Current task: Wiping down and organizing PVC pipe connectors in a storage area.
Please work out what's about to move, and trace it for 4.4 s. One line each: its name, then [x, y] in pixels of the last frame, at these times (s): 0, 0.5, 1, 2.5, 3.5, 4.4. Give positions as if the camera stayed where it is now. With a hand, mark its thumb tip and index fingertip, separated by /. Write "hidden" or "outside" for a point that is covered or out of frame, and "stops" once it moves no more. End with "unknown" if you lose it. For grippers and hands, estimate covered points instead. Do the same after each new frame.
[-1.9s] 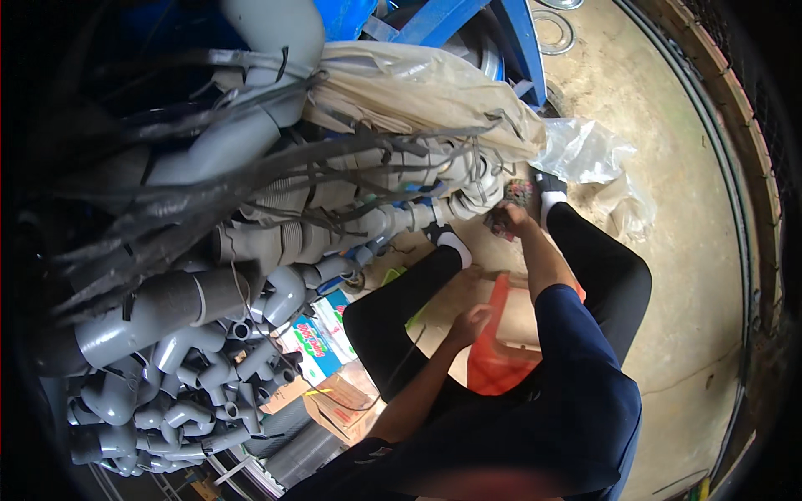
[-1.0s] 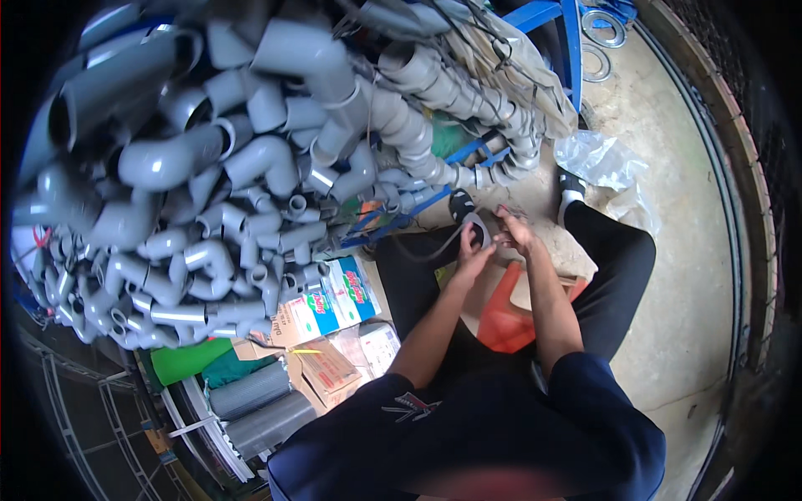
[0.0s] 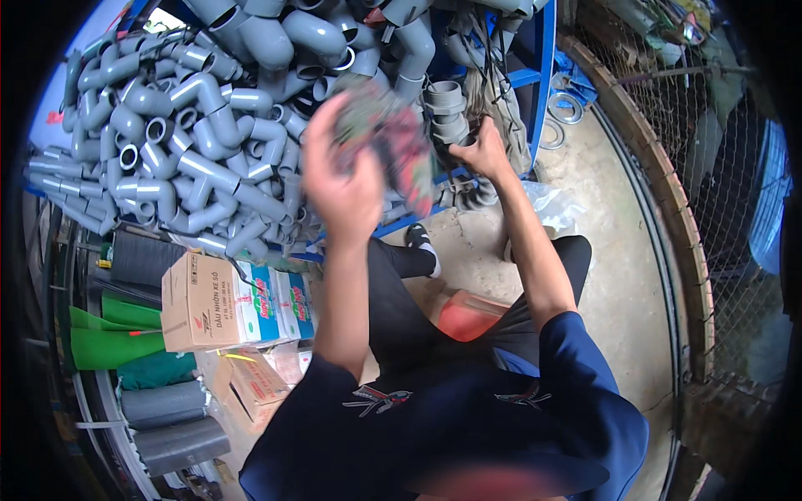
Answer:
pink and grey patterned rag: [382, 138] [419, 110] [407, 202] [494, 197] [436, 191] [463, 230]
strung bundle of dusty grey PVC connectors: [450, 123] [443, 141] [455, 148] [458, 154] [469, 167] [468, 169]
left hand: [370, 141]/[357, 96] [413, 133]/[429, 102] [418, 136]/[443, 113] [484, 223]/[499, 202] [463, 209]/[451, 191] [457, 262]/[459, 249]
right hand: [452, 147]/[475, 116] [439, 163]/[453, 133] [445, 165]/[458, 130] [476, 210]/[474, 174] [466, 229]/[485, 190] [503, 202]/[485, 197]

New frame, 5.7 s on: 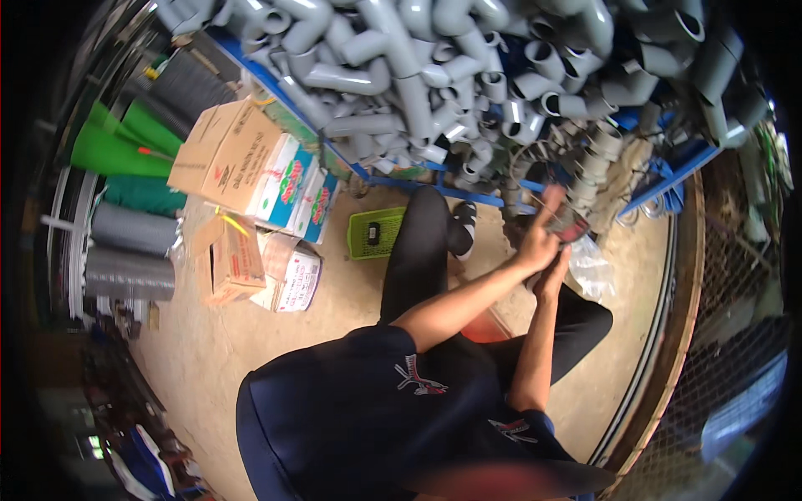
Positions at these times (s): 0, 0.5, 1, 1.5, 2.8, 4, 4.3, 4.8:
pink and grey patterned rag: [565, 223] [543, 208] [557, 196] [546, 244] [588, 253] [591, 277] [627, 165] [593, 187]
strung bundle of dusty grey PVC connectors: [588, 184] [586, 190] [588, 189] [589, 193] [579, 202] [577, 198] [581, 197] [575, 167]
left hand: [551, 234]/[553, 193] [536, 226]/[534, 201] [551, 224]/[551, 221] [540, 257]/[543, 242] [580, 237]/[576, 214] [570, 244]/[570, 222] [565, 250]/[569, 228] [559, 185]/[563, 179]
right hand: [570, 249]/[559, 235] [581, 239]/[575, 230] [584, 244]/[578, 232] [564, 233]/[578, 229] [581, 257]/[576, 248] [593, 284]/[591, 271] [607, 156]/[588, 152] [589, 199]/[595, 188]

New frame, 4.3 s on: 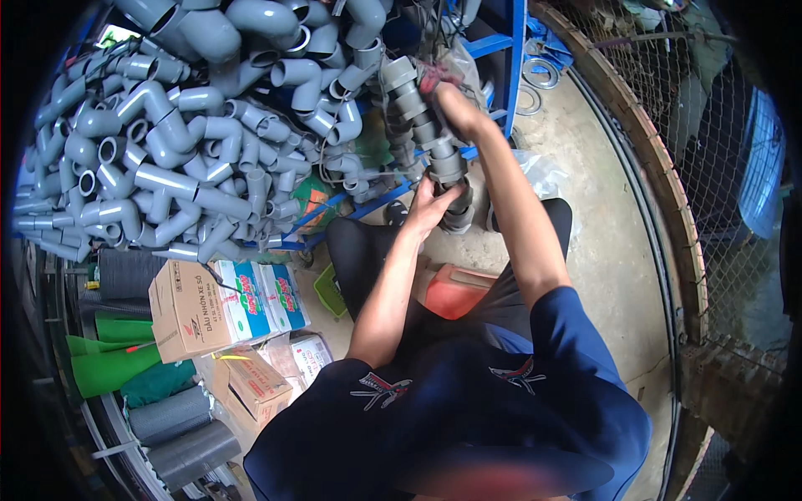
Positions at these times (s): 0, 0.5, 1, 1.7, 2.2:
pink and grey patterned rag: [444, 75] [425, 122] [426, 89] [415, 70] [437, 136]
strung bundle of dusty grey PVC connectors: [430, 138] [408, 119] [408, 103] [431, 174] [422, 94]
left hand: [458, 189]/[449, 167] [405, 145]/[412, 135] [418, 114]/[404, 97] [406, 110]/[414, 99] [422, 157]/[423, 138]
right hand: [418, 86]/[405, 98] [430, 135]/[429, 121] [426, 86]/[415, 88] [400, 98]/[402, 87] [440, 162]/[436, 156]

